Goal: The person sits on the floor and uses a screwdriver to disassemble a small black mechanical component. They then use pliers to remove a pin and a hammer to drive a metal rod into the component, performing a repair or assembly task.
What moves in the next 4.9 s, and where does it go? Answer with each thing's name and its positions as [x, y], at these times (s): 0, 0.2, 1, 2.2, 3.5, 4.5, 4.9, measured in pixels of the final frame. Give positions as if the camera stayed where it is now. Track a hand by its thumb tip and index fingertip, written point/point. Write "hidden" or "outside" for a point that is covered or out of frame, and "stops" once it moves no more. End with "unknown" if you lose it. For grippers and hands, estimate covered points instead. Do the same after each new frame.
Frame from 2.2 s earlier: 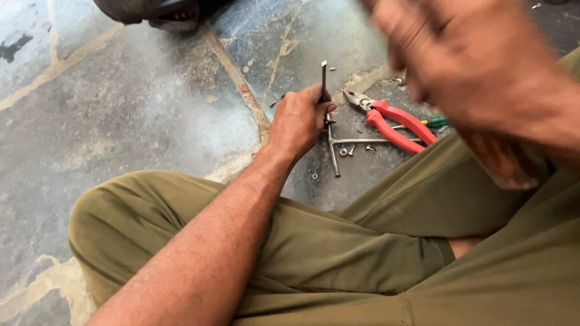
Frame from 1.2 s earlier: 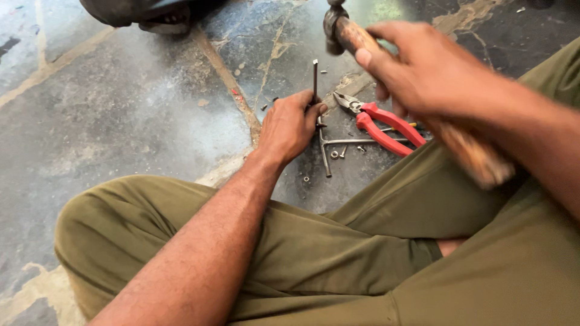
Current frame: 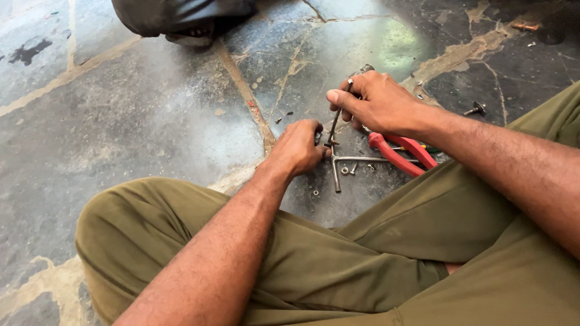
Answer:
ball-peen hammer with wooden handle: [366, 70] [366, 70] [366, 70] [366, 70] [366, 70] [366, 70] [389, 101]
thin metal rod: [339, 110] [340, 113] [350, 100] [339, 114] [334, 123] [326, 115] [326, 121]
small black mechanical component: [322, 140] [323, 142] [321, 144] [324, 150] [325, 144] [328, 152] [328, 153]
left hand: [329, 152]/[317, 130] [327, 156]/[319, 132] [327, 157]/[319, 131] [329, 166]/[317, 138] [330, 153]/[325, 135] [335, 132]/[331, 127] [335, 133]/[330, 132]
right hand: [331, 95]/[340, 111] [332, 94]/[342, 111] [340, 80]/[349, 101] [329, 95]/[340, 114] [321, 115]/[329, 112] [333, 115]/[340, 103] [383, 119]/[399, 96]

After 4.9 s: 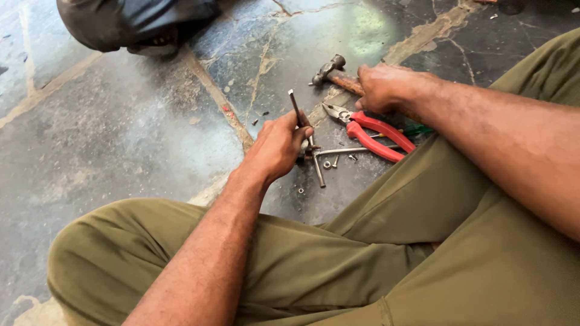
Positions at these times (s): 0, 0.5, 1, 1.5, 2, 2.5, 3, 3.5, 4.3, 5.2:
ball-peen hammer with wooden handle: [361, 89] [369, 42] [361, 121] [355, 121] [368, 108] [370, 106] [372, 106] [373, 101] [355, 98] [368, 96]
right hand: [357, 108]/[371, 82] [333, 22]/[344, 39] [347, 135]/[343, 67] [343, 139]/[345, 76] [355, 123]/[352, 62] [358, 122]/[355, 62] [359, 120]/[357, 60] [356, 117]/[353, 51] [338, 113]/[327, 42] [346, 104]/[351, 70]

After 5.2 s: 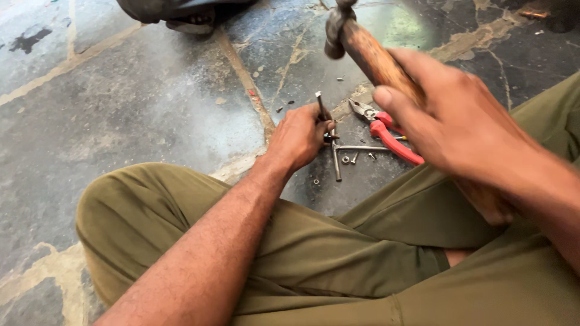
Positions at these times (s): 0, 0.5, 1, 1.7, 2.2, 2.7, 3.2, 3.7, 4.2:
ball-peen hammer with wooden handle: [403, 91] [369, 87] [383, 110] stops
thin metal rod: [323, 113] [326, 123] [333, 140] [325, 90] [365, 74] [315, 188] stops
small black mechanical component: [327, 138] [324, 138] [317, 134] [299, 85] [320, 99] [288, 94] [305, 98] [298, 89] [285, 83]
green and yellow screwdriver: [403, 139] [403, 139] [403, 139] [403, 139] [403, 139] [403, 139] [445, 133] [450, 79] [262, 101]
left hand: [331, 123]/[327, 123] [329, 134]/[315, 118] [326, 142]/[315, 134] [317, 88]/[306, 87] [320, 104]/[315, 94] [270, 50]/[298, 82] [312, 76]/[313, 90] [328, 90]/[319, 104] [313, 89]/[302, 90]
right hand: [382, 95]/[390, 63] [371, 101]/[371, 76] [330, 149]/[327, 152] [337, 100]/[317, 82] [369, 72]/[352, 75] [406, 85]/[393, 78] [445, 134]/[428, 124] [477, 75]/[477, 75] [349, 99]/[339, 63]

